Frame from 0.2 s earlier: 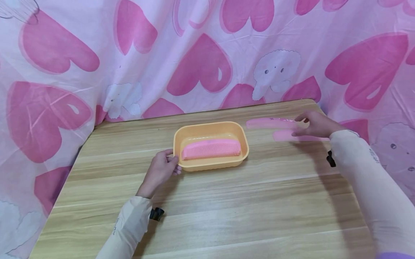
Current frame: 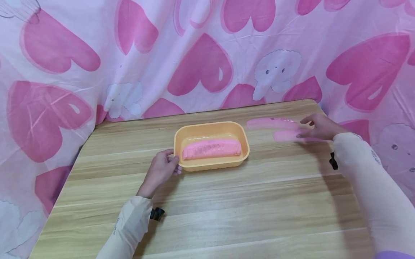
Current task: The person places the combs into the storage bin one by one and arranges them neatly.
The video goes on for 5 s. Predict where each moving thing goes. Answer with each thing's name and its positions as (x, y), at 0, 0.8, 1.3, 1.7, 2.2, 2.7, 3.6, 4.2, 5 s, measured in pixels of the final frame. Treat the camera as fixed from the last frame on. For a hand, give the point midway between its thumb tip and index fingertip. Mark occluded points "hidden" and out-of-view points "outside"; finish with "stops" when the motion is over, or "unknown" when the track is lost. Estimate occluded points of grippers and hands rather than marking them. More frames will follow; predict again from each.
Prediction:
pink plastic comb: (299, 136) (296, 136) (289, 140) (284, 143) (281, 144) (278, 139) (245, 123) (217, 133) (214, 144)
right hand: (301, 130) (305, 137) (299, 143) (294, 147) (291, 151) (290, 146) (257, 128) (230, 135) (222, 145)

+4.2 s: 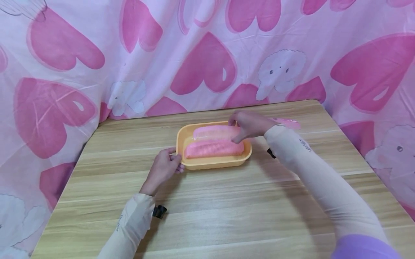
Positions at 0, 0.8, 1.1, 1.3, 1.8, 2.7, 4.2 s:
pink plastic comb: (220, 132) (216, 143) stops
pink comb with small print: (284, 123) (284, 123) (284, 123) (284, 123) (284, 123) (272, 122) (270, 130)
right hand: (232, 135) (224, 144) (224, 144) (226, 139) (249, 127) (280, 124) (282, 138)

